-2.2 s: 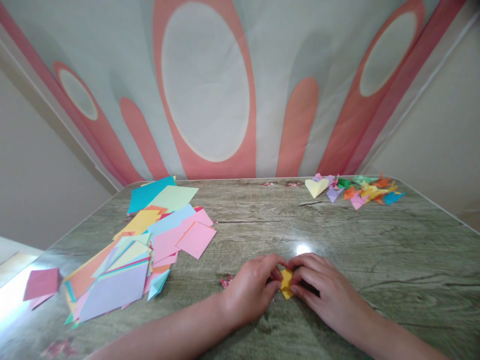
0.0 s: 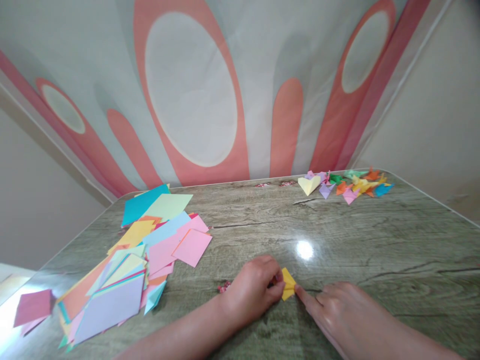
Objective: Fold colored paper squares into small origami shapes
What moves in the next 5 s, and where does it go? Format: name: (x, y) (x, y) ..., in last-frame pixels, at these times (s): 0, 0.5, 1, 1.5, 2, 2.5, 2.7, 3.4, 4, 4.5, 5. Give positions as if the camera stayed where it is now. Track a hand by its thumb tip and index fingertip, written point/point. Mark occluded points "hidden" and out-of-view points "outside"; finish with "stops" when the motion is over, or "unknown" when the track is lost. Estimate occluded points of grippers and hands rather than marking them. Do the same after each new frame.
small folded yellow paper: (288, 284) (288, 284) (288, 284) (288, 288) (292, 292) (289, 294) (289, 294) (284, 278) stops
left hand: (281, 285)/(281, 289) (280, 284)/(281, 288) (279, 284)/(281, 287) (283, 288)/(283, 290) (290, 301)/(286, 307) (282, 299)/(289, 305) (280, 302)/(291, 304) (278, 291)/(288, 295) (280, 297)/(291, 292) (281, 300)/(291, 293) (280, 301)/(291, 296)
right hand: (327, 312)/(298, 293) (329, 312)/(299, 296) (326, 313)/(296, 296) (323, 310)/(297, 293) (325, 310)/(296, 292) (325, 311)/(293, 292) (324, 310)/(294, 291) (307, 289)/(290, 283) (310, 290)/(290, 283) (310, 290)/(289, 280) (307, 277)/(285, 265)

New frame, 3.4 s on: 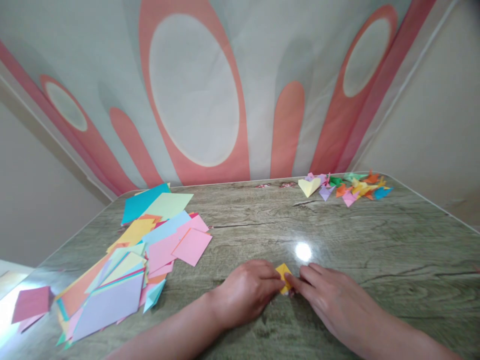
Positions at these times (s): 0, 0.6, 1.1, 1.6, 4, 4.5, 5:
small folded yellow paper: (283, 278) (284, 276) (284, 277) (286, 279) (282, 276) (284, 280) (273, 273)
left hand: (278, 291)/(288, 295) (280, 297)/(291, 292) (280, 300)/(290, 294) (279, 301)/(291, 296) (278, 311)/(293, 295) (276, 300)/(291, 293) (272, 280)/(274, 252)
right hand: (306, 290)/(290, 284) (310, 290)/(290, 284) (309, 291)/(289, 281) (306, 278)/(285, 266) (309, 290)/(286, 277) (309, 275)/(295, 278) (293, 278)/(287, 275)

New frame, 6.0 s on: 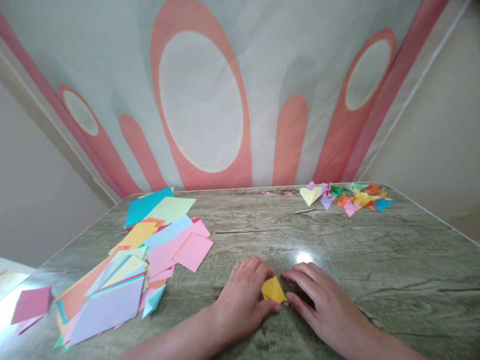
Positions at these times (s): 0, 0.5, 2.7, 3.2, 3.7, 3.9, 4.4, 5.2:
small folded yellow paper: (273, 291) (274, 292) (285, 284) (286, 286) stops
left hand: (277, 312)/(272, 282) (270, 306)/(271, 286) (275, 302)/(280, 310) (281, 316)/(296, 313) (282, 318)/(304, 309) (284, 318)/(303, 306) unknown
right hand: (293, 295)/(283, 282) (290, 297)/(282, 284) (295, 286)/(295, 291) stops

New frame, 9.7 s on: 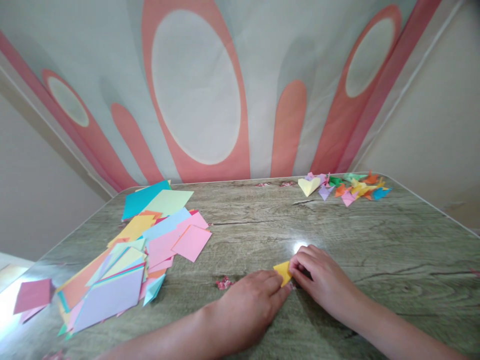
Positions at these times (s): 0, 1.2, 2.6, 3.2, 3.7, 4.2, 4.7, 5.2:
small folded yellow paper: (283, 272) (284, 271) (286, 269) (285, 271) (286, 272) (282, 270) (275, 278) (276, 278)
left hand: (278, 310)/(294, 293) (278, 311)/(295, 292) (281, 300)/(292, 289) (282, 302)/(293, 290) (279, 305)/(289, 293) (273, 294)/(290, 283) (275, 283)/(277, 277) (276, 289)/(282, 277)
right hand: (293, 268)/(296, 277) (294, 269)/(297, 277) (303, 288)/(295, 292) (311, 275)/(294, 276) (306, 292)/(290, 285) (302, 280)/(289, 283) (290, 285)/(281, 283) (287, 287)/(281, 283)

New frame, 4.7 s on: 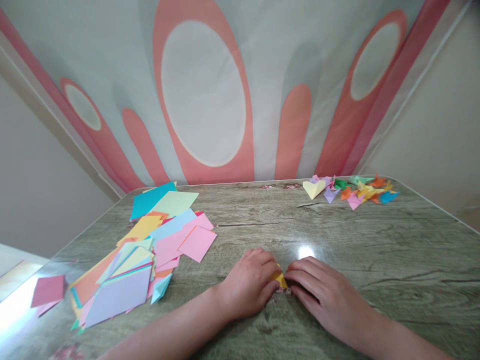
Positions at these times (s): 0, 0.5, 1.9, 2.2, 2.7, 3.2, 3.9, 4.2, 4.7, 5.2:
left hand: (281, 285)/(283, 279) (282, 291)/(288, 279) (276, 282)/(282, 279) (280, 283)/(274, 287) (283, 284)/(278, 281) (280, 282)/(276, 285) (281, 285)/(276, 288) (282, 283)/(276, 286) (281, 277)/(276, 284) (278, 275)/(275, 281)
right hand: (295, 287)/(286, 285) (292, 289)/(287, 285) (300, 290)/(285, 292) (300, 285)/(293, 293) (296, 278)/(290, 284) (299, 283)/(292, 291) (292, 278)/(293, 284) (291, 276)/(292, 282) (291, 273)/(293, 280) (294, 272)/(297, 279)

